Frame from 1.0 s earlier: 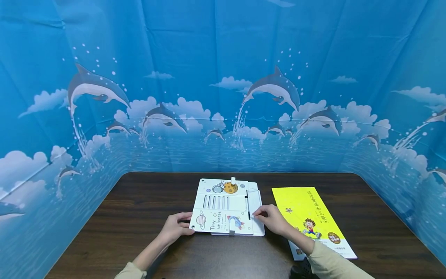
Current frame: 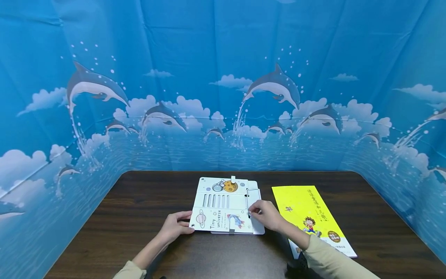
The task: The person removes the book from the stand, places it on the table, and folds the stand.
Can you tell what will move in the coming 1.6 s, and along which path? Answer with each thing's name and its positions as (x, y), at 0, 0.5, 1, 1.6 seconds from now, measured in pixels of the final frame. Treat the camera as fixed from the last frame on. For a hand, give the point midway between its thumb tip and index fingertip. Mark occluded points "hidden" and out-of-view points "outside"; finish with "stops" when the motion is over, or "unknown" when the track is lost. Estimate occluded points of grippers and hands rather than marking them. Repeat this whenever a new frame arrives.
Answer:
right hand: (243, 213) (224, 224) (225, 226) (225, 210)

